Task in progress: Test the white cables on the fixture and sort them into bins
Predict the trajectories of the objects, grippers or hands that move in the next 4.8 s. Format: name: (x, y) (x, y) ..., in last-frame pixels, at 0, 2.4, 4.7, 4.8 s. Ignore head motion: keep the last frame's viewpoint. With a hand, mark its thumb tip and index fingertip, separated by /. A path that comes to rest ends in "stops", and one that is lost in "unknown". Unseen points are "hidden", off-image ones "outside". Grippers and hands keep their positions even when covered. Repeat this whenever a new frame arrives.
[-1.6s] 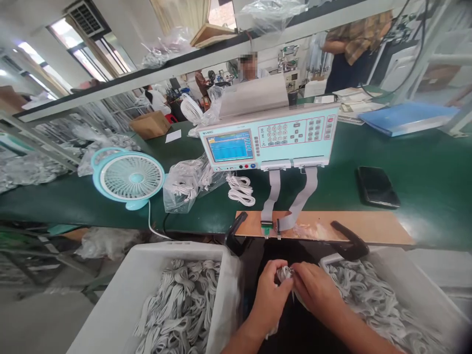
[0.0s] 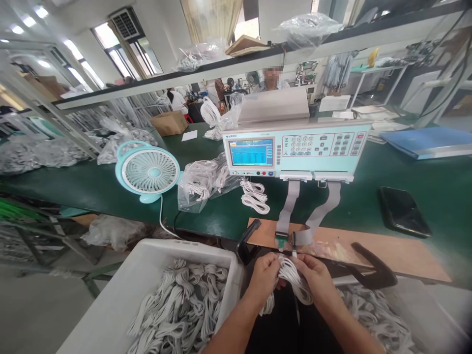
coiled white cable: (268, 302) (297, 336) hidden (314, 327)
left hand: (285, 258)/(284, 269) (285, 263)/(292, 276) unknown
right hand: (292, 258)/(291, 266) (372, 326)/(372, 313) (316, 304)/(312, 301) (310, 305)/(304, 298)

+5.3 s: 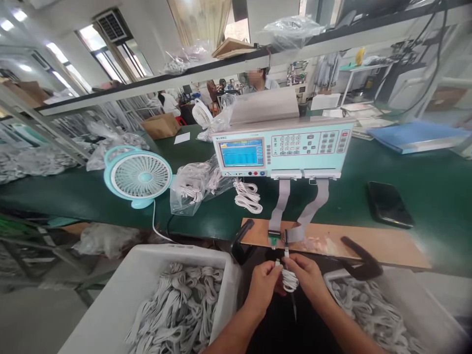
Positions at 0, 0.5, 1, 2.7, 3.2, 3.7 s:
coiled white cable: (289, 279) (286, 280) (280, 274) hidden (276, 270) (288, 280)
coiled white cable: hidden hidden hidden outside (252, 294) (283, 304)
coiled white cable: hidden hidden hidden hidden (230, 320) (262, 313)
left hand: (285, 264)/(285, 275) (282, 263)/(279, 278) (275, 255)/(278, 266) outside (252, 270)/(249, 256) (281, 256)/(278, 263)

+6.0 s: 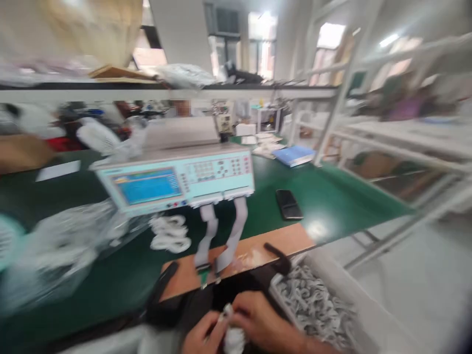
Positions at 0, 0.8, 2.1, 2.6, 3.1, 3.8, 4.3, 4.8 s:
coiled white cable: (234, 338) (221, 318) (214, 317) (229, 335) hidden hidden hidden hidden
coiled white cable: hidden outside (202, 353) outside outside (224, 347) (227, 334) (220, 316)
left hand: (235, 303)/(234, 313) (205, 298)/(207, 317) (204, 285)/(204, 304) (212, 296)/(219, 304) (217, 294)/(226, 305) (216, 335)/(220, 349) (215, 314)/(214, 319) (210, 313)/(213, 303)
right hand: (227, 320)/(236, 327) (210, 292)/(218, 302) (212, 291)/(214, 297) (227, 303)/(236, 309) outside (235, 340)/(229, 338) (222, 300)/(226, 312) (213, 292)/(218, 301)

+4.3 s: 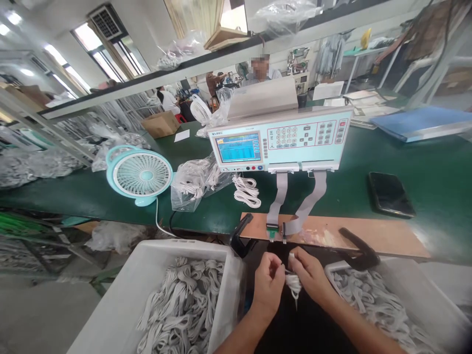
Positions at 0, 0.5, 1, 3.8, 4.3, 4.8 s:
coiled white cable: (293, 284) (287, 268) (287, 268) (283, 264) (283, 259) hidden
coiled white cable: hidden hidden hidden (234, 318) (273, 275) (288, 322)
coiled white cable: hidden hidden hidden (251, 311) (288, 281) (309, 314)
left hand: (283, 265)/(281, 268) (279, 262)/(280, 256) (275, 250)/(276, 264) (230, 268)/(238, 271) (280, 243)/(274, 258) (289, 271)/(289, 275)
right hand: (291, 257)/(292, 268) (283, 248)/(284, 256) (281, 246)/(282, 253) (282, 248)/(283, 249) (282, 252)/(283, 259) unknown

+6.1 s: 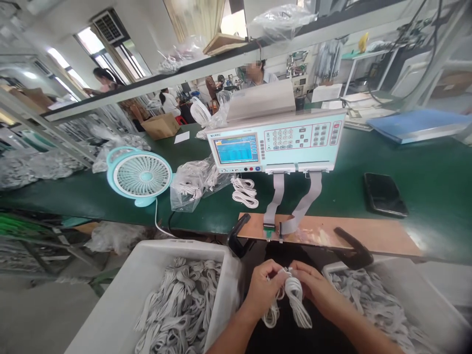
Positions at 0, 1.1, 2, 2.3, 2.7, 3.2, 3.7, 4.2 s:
coiled white cable: (296, 299) (280, 265) (281, 265) (280, 264) (279, 260) (334, 296) hidden hidden
coiled white cable: (271, 312) (251, 281) (266, 281) (261, 285) (268, 291) (276, 298) (304, 300) (286, 307)
left hand: (288, 272)/(285, 281) (269, 244)/(269, 258) (270, 241)/(274, 252) (270, 239)/(273, 252) (271, 236)/(268, 253) (271, 248)/(280, 262) (288, 266)/(291, 266) (283, 281)/(283, 287)
right hand: (290, 269)/(295, 280) (278, 243)/(278, 249) (276, 245)/(277, 244) (278, 245)/(278, 245) (280, 246)/(281, 248) (313, 271)/(318, 282) (304, 276)/(299, 296) (296, 293)/(294, 305)

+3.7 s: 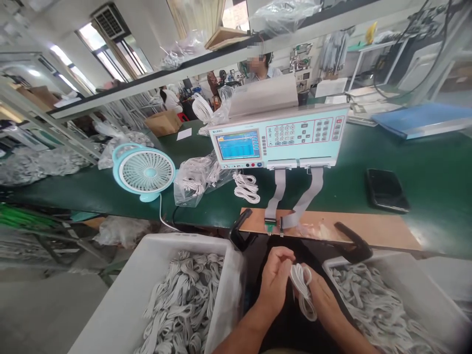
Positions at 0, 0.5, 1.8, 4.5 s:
coiled white cable: (302, 290) (286, 297) (282, 257) hidden
left hand: (288, 258)/(290, 259) (283, 272)/(283, 278) (270, 241)/(272, 252) unknown
right hand: (303, 268)/(298, 286) (295, 284)/(293, 295) (278, 238)/(278, 246) unknown

